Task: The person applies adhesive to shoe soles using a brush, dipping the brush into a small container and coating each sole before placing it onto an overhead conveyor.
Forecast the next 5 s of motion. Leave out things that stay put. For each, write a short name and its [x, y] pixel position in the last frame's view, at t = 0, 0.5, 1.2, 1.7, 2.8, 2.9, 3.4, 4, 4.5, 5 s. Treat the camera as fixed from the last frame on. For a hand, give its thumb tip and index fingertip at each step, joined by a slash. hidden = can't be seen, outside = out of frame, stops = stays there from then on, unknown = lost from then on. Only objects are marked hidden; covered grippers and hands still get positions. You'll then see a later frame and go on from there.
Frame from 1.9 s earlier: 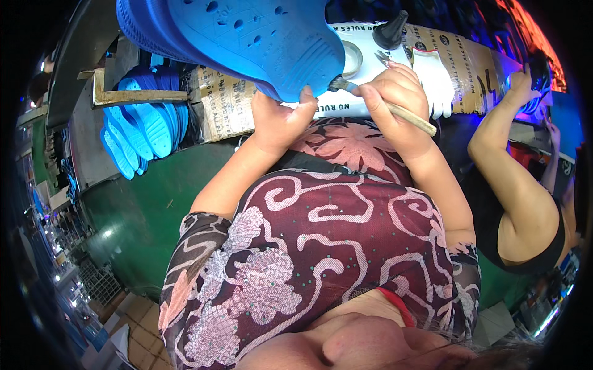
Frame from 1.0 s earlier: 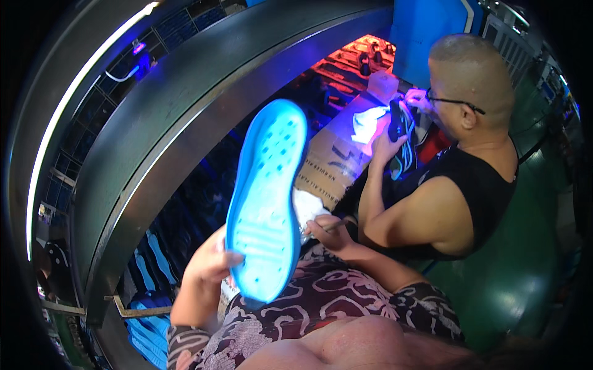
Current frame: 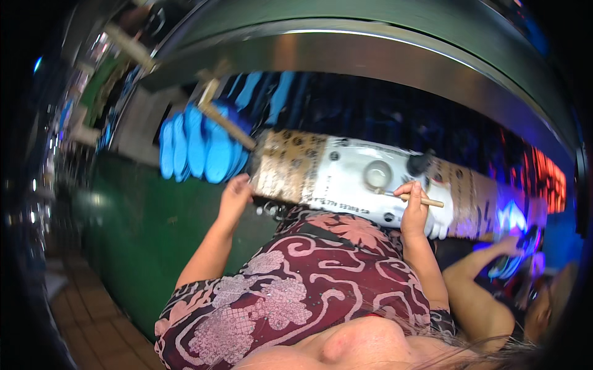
wooden-handled glue brush: [410, 198] [271, 155] [242, 160] [267, 182] [313, 171] [346, 163] [410, 190] [385, 177] [399, 185] [399, 186]
blue shoe sole: [219, 148] [219, 148] [217, 150] [236, 190] [274, 162] [287, 159] [285, 160] [295, 145] [216, 146] [228, 143]
stack of blue shoe soles: [196, 141] [196, 141] [195, 158] [209, 212] [234, 156] [257, 158] stops
stack of blue shoe soles: [224, 151] [224, 151] [228, 154] [240, 196] [276, 166] [291, 161] stops
left hand: [250, 185]/[246, 175] [176, 142]/[169, 137] [179, 160]/[193, 156] [198, 220]/[211, 214] [211, 159]/[214, 159] [219, 180]/[218, 178] [265, 202]/[264, 194] [298, 201]/[294, 181] [224, 180]/[220, 170] [230, 177]/[224, 165]
right hand: [415, 182]/[395, 193] [259, 158]/[261, 150] [223, 166]/[235, 168] [248, 200]/[260, 193] [314, 173]/[322, 165] [352, 165]/[348, 167] [419, 178]/[402, 182] [377, 171]/[379, 173] [395, 176]/[390, 179] [397, 177]/[390, 180]

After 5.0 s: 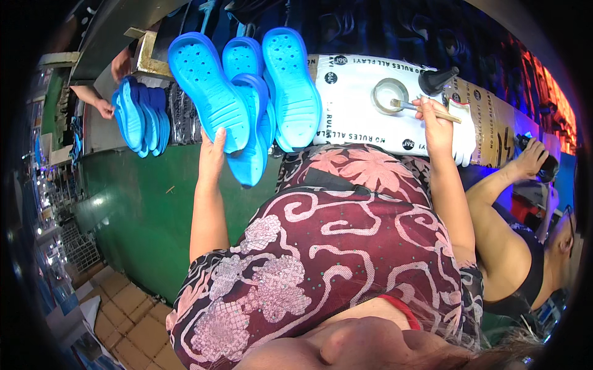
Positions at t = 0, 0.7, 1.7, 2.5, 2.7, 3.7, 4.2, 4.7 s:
wooden-handled glue brush: [425, 110] [430, 117] [432, 112] [457, 133] [454, 156] [435, 149] [430, 150] [464, 154]
blue shoe sole: [209, 91] [176, 58] [180, 70] [339, 42] [353, 35] [366, 53] [354, 60] [308, 18]
left hand: [222, 127]/[212, 116] [208, 82]/[199, 74] [199, 109]/[189, 98] [364, 100]/[350, 76] [382, 99]/[367, 73] [380, 108]/[376, 81] [383, 111]/[388, 98] [384, 88]/[394, 69]
right hand: [423, 99]/[414, 103] [429, 104]/[420, 108] [434, 100]/[422, 103] [466, 121]/[447, 122] [453, 141]/[440, 142] [423, 135]/[424, 137] [418, 135]/[418, 138] [471, 143]/[452, 142]

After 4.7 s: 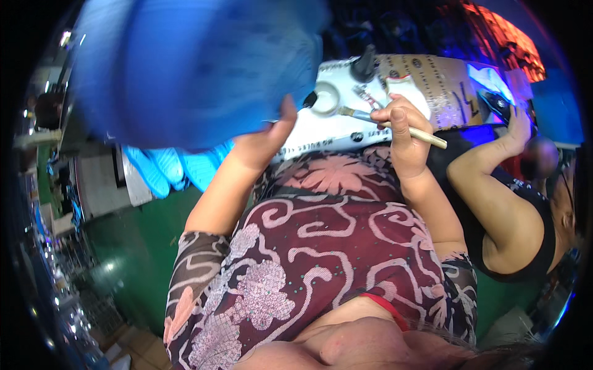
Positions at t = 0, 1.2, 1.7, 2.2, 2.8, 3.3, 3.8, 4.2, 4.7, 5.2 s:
wooden-handled glue brush: [392, 125] [369, 129] [353, 113] [348, 111] [325, 133] [327, 136] [318, 144] [329, 136] [395, 152] [403, 158]
blue shoe sole: [204, 166] [204, 166] [168, 160] [143, 149] [217, 74] [215, 80] [205, 87] [208, 88] [341, 53] hidden
left hand: [287, 99]/[281, 79] [161, 126]/[158, 120] [187, 181]/[175, 177] [200, 169]/[194, 153] [257, 128]/[248, 112] [257, 130]/[250, 114] [255, 129]/[243, 112] [254, 127]/[244, 110] [257, 140]/[292, 86] unknown
right hand: [391, 110]/[378, 119] [370, 115]/[355, 124] [359, 94]/[345, 106] [351, 91]/[337, 105] [304, 121]/[311, 129] [303, 125]/[312, 129] [297, 131]/[304, 136] [309, 121]/[315, 130] [384, 132]/[374, 141] [399, 139]/[390, 146]

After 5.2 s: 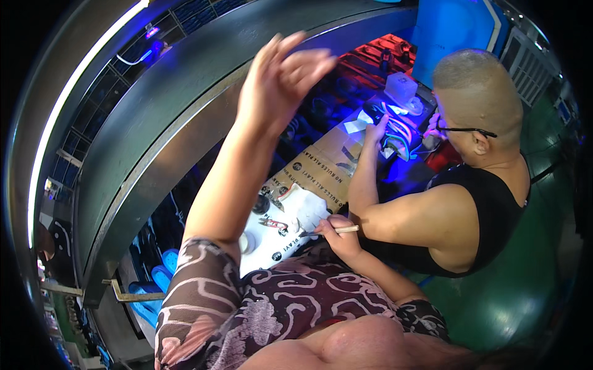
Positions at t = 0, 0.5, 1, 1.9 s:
wooden-handled glue brush: [334, 231] [303, 237] [282, 237] [256, 229]
blue shoe sole: [173, 262] [173, 262] [187, 286] [182, 277]
left hand: [273, 44]/[299, 41] [201, 292]/[186, 281] [200, 291]/[194, 291] [202, 294]/[200, 281]
right hand: [322, 222]/[321, 230] [291, 227]/[290, 239] [274, 226]/[275, 238] [243, 232]/[249, 233]

